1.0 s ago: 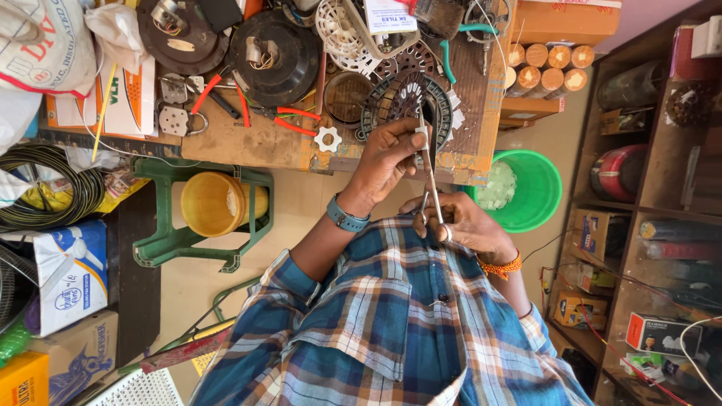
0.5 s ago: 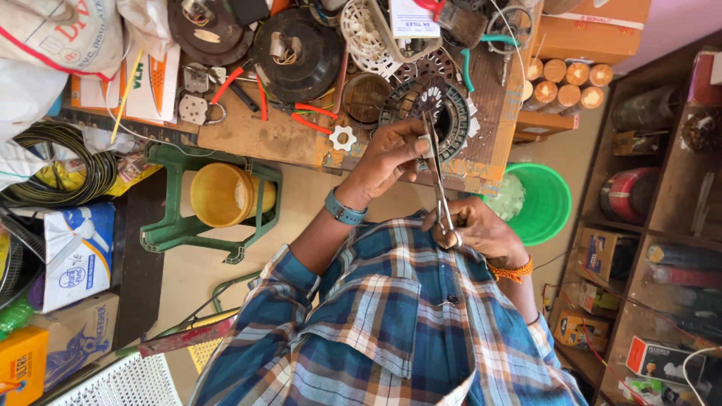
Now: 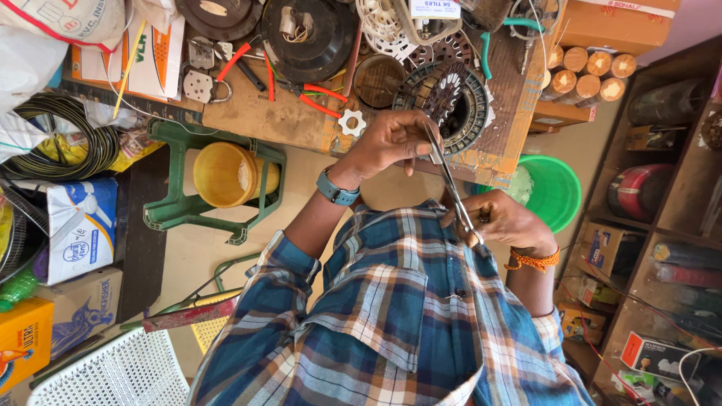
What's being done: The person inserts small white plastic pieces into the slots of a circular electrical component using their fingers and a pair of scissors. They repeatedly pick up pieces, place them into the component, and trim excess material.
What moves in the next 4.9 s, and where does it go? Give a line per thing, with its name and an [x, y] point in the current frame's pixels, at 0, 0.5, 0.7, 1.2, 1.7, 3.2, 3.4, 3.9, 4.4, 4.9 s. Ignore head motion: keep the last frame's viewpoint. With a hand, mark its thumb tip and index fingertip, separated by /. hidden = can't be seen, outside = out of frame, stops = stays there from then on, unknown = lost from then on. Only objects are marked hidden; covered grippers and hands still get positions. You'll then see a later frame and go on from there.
metal scissors: [447, 178] [524, 135] [510, 122] [513, 99] stops
small white plastic piece: [432, 138] [425, 141] [416, 154] [432, 157] [441, 156] hidden hidden hidden hidden hidden
left hand: [428, 147]/[436, 137] [420, 145]/[422, 121] [411, 157]/[410, 141] [425, 160]/[427, 145] [434, 158]/[434, 152] [432, 114]/[426, 83] [434, 117]/[427, 87] [432, 122]/[425, 95] [437, 98]/[423, 79] [403, 101]/[396, 82]
right hand: [465, 246]/[448, 225] [501, 175]/[496, 167] [511, 146]/[516, 137] [471, 165]/[469, 153] [449, 161]/[456, 153] [448, 90]/[451, 86] [453, 103]/[456, 93] [481, 99]/[482, 95] [491, 106]/[491, 95] [485, 89]/[477, 73]

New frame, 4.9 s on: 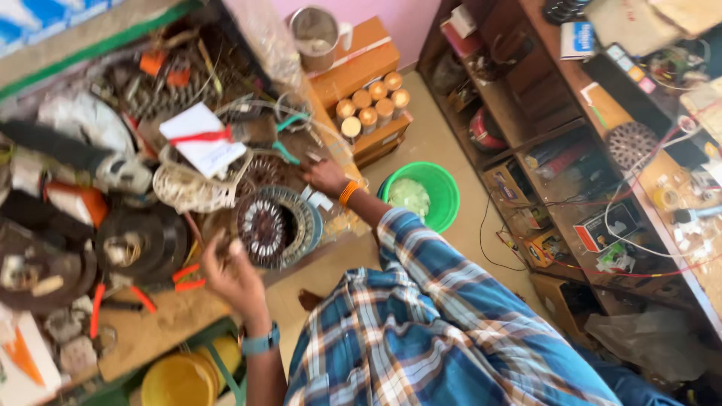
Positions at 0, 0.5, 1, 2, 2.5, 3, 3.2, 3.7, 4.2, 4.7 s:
metal scissors: [317, 158] [317, 158] [317, 158] [358, 165] [399, 219] [309, 270] [296, 285] [272, 282] [294, 290] [361, 194]
small white plastic piece: hidden hidden [302, 239] [305, 280] [294, 265] [282, 245] [263, 253] [257, 258] [251, 262] [245, 266]
left hand: [233, 244]/[220, 235] [293, 254]/[291, 241] [304, 244]/[296, 229] [296, 277]/[297, 269] [286, 268]/[280, 261] [282, 251]/[269, 238] [263, 258]/[260, 240] [239, 260]/[242, 251] [242, 269]/[244, 263] [239, 270]/[240, 257]
right hand: [306, 174]/[292, 168] [333, 193]/[335, 194] [318, 245]/[323, 242] [368, 196]/[372, 171] [406, 242]/[394, 226] [352, 332]/[315, 310] [337, 340]/[299, 323] [314, 337]/[285, 322] [334, 335]/[313, 325] [370, 212]/[366, 201]

